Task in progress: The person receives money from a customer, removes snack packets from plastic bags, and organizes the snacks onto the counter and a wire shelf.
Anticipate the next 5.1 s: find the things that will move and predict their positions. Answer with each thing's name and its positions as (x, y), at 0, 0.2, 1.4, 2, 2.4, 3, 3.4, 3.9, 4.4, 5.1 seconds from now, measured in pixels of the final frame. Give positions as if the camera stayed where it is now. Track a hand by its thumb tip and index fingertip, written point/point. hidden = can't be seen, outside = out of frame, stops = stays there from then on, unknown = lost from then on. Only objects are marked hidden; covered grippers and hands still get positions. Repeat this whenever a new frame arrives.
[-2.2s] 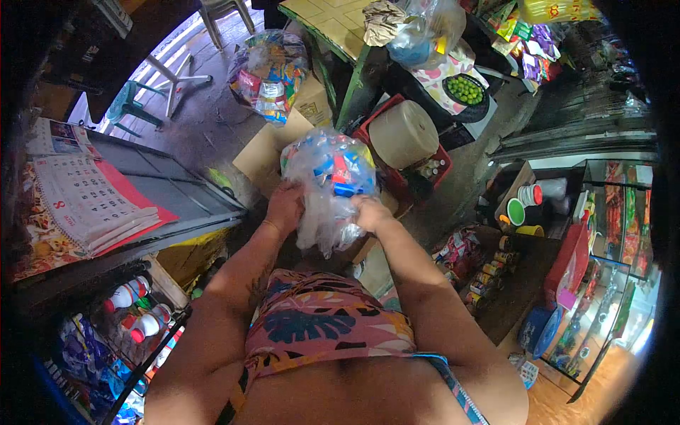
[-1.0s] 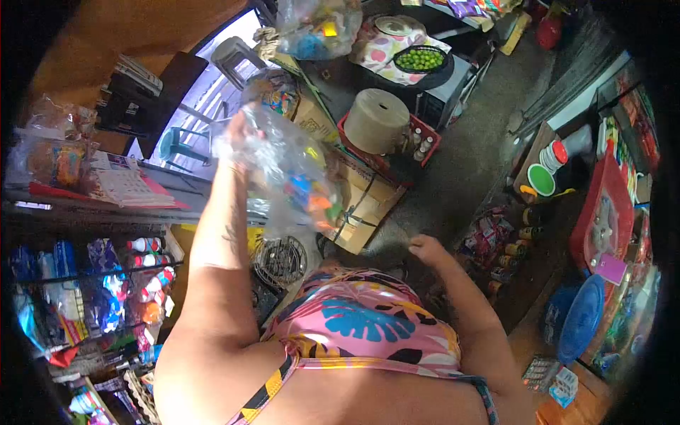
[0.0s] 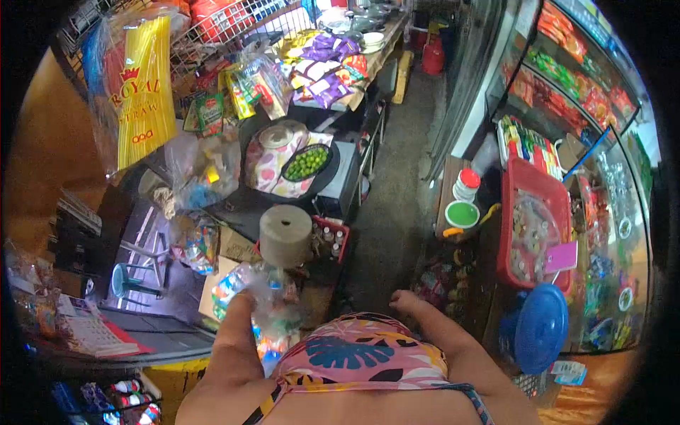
left hand: (249, 296)/(245, 293) (241, 283)/(238, 279) (284, 304)/(270, 310) (299, 304)/(292, 306) (302, 307)/(303, 310) (253, 298)/(255, 303) (267, 268)/(264, 269) (297, 264)/(291, 263) (351, 187)/(345, 187) outside
right hand: (389, 308)/(392, 301) (379, 286)/(383, 279) (352, 213)/(353, 211) (344, 243)/(340, 241) (329, 234)/(328, 232) (171, 184)/(161, 187) (141, 166)/(127, 165) (153, 182)/(141, 179) (337, 130)/(334, 127) outside

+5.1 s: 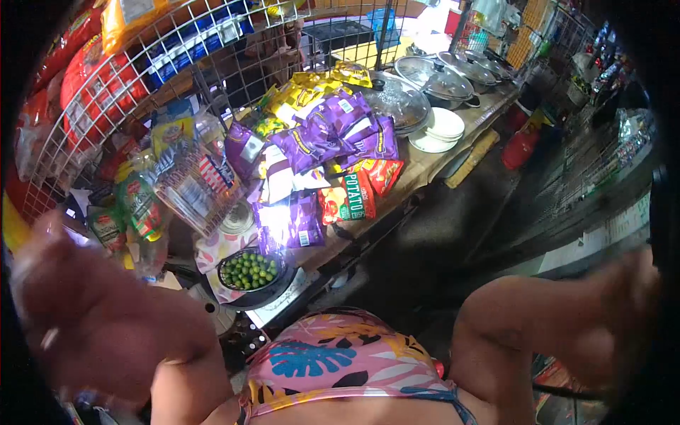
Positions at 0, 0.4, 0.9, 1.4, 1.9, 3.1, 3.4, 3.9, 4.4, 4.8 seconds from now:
purple Pillows snack packet: (342, 115) (342, 115) (342, 115) (342, 115) (350, 107) (425, 90) (421, 97) (412, 93) (409, 99) (453, 135)
purple Pillows snack packet: (305, 146) (305, 146) (305, 146) (305, 146) hidden (323, 153) (326, 128) (405, 119) (379, 98) (428, 119)
left hand: (129, 302)/(119, 257) (336, 59)/(294, 11) (260, 56)/(200, 28) (308, 98)/(293, 73) (350, 115)/(343, 86) (345, 163)/(323, 132) (356, 106)/(336, 99) (406, 100)/(391, 95) (421, 86)/(411, 77) (447, 131)/(452, 114)

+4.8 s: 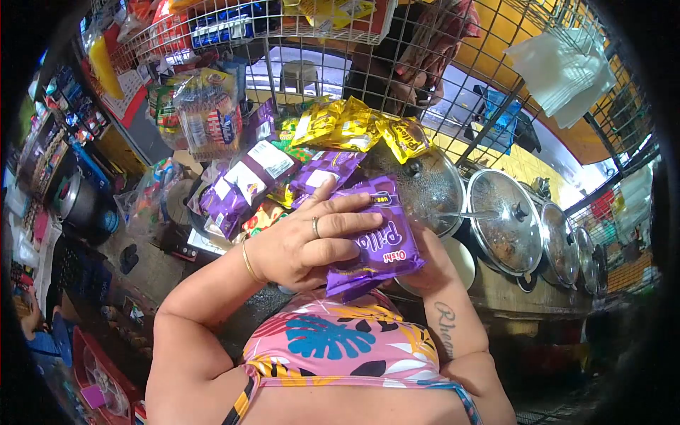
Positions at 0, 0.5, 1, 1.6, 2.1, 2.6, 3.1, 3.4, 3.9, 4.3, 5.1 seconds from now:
purple Pillows snack packet: (372, 278) (381, 216) (405, 229) (375, 221) (351, 213) (424, 205) (624, 180) (556, 203) (526, 211) (489, 205) (413, 220)
purple Pillows snack packet: (370, 236) (390, 249) (436, 239) (406, 230) (364, 248) (453, 241) (630, 228) (567, 235) (539, 239) (510, 228) (437, 238)
purple Pillows snack packet: (222, 205) (222, 205) (226, 211) (209, 211) (299, 201) (377, 183) (606, 140) (536, 184) (505, 196) (466, 195) (383, 214)
left hand: (342, 263)/(355, 252) (378, 283)/(368, 210) (221, 187)/(200, 169) (195, 197)/(189, 188) (289, 211)/(293, 177) (358, 157)/(355, 127) (319, 185)/(318, 185) (291, 172)/(290, 174) (286, 180)/(282, 180) (296, 186)/(292, 185) (330, 216)/(329, 210)
right hand: (395, 227)/(372, 212) (395, 305)/(409, 213) (442, 260)/(423, 232) (427, 247)/(397, 224) (362, 294)/(356, 210) (440, 249)/(446, 169) (630, 250)/(633, 190) (570, 262)/(569, 214) (543, 259)/(540, 215) (514, 248)/(507, 213) (444, 268)/(436, 216)

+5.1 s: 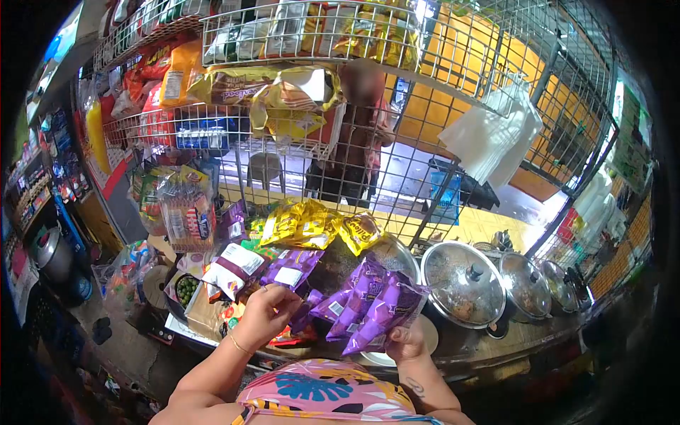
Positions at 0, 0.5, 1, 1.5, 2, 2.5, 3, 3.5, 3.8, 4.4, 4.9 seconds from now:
purple Pillows snack packet: (361, 303) (362, 309) (351, 303) (338, 283) (342, 292) (324, 295) (321, 305) (326, 303) (328, 302) (335, 308) (350, 297)
purple Pillows snack packet: (385, 313) (384, 321) (376, 315) (339, 312) (340, 319) (329, 323) (328, 335) (332, 330) (334, 330) (345, 334) (354, 323)
purple Pillows snack packet: (340, 301) (339, 309) (324, 309) (319, 275) (334, 283) (324, 276) (333, 285) (330, 286) (328, 285) (342, 290) (355, 277)
left hand: (297, 306)/(295, 301) (308, 317)/(306, 313) (313, 330)/(311, 294) (325, 362)/(313, 283) (330, 355)/(320, 298) (333, 350)/(322, 288) (318, 354)/(312, 301) (326, 354)/(314, 294) (329, 356)/(314, 293) (329, 353)/(308, 288) (347, 341)/(314, 299)
right hand: (394, 336)/(384, 296) (389, 343)/(381, 299) (373, 344)/(370, 295) (335, 344)/(345, 289) (338, 351)/(345, 297) (332, 348)/(339, 293) (324, 352)/(335, 303) (326, 357)/(347, 290) (327, 356)/(351, 289) (335, 355)/(353, 291) (336, 339)/(366, 286)

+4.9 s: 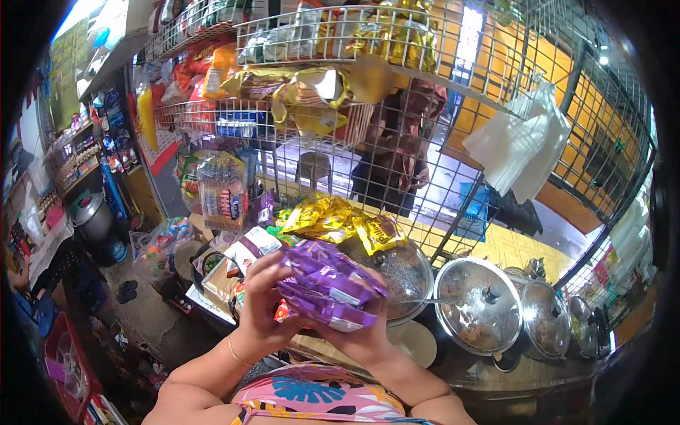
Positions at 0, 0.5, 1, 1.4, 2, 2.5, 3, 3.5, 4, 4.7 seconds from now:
purple Pillows snack packet: (329, 282) (340, 285) (290, 259) (266, 216) (272, 263) (292, 273) (311, 272) (299, 261) (259, 228) (213, 154)
purple Pillows snack packet: (327, 308) (341, 313) (284, 289) (263, 244) (272, 289) (298, 303) (303, 300) (294, 290) (263, 256) (228, 163)
purple Pillows snack packet: (338, 263) (347, 266) (287, 245) (270, 197) (277, 249) (301, 262) (316, 254) (307, 243) (266, 210) hidden
left hand: (317, 324)/(286, 271) (318, 349)/(281, 264) (270, 326)/(258, 249) (232, 301)/(218, 220) (231, 310)/(245, 243) (260, 313)/(255, 248) (273, 321)/(275, 248) (271, 322)/(291, 239) (251, 269)/(253, 216) (202, 172)/(204, 147)
right hand: (312, 322)/(348, 275) (322, 331)/(362, 281) (263, 323)/(293, 263) (243, 273)/(271, 225) (261, 311)/(293, 265) (283, 323)/(319, 280) (288, 320)/(329, 267) (283, 315)/(314, 254) (285, 308)/(334, 250) (299, 289)/(317, 258)

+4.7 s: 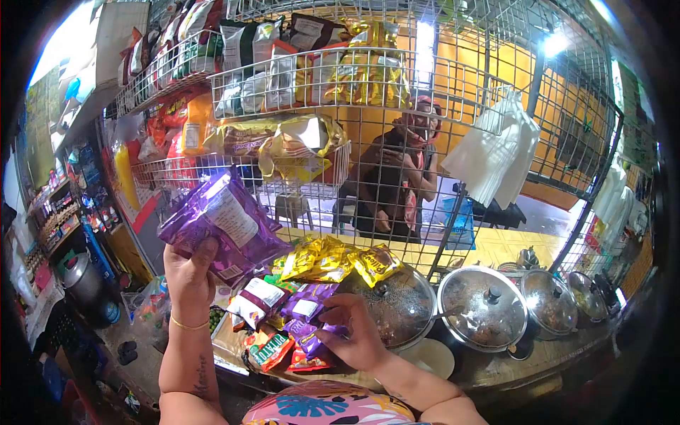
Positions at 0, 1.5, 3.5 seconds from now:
purple Pillows snack packet: (215, 221) (227, 288) hidden
purple Pillows snack packet: (232, 228) (231, 317) hidden
left hand: (208, 242)/(202, 214) (217, 343)/(201, 261) unknown
right hand: (318, 335)/(330, 303) (232, 335)/(250, 290) unknown

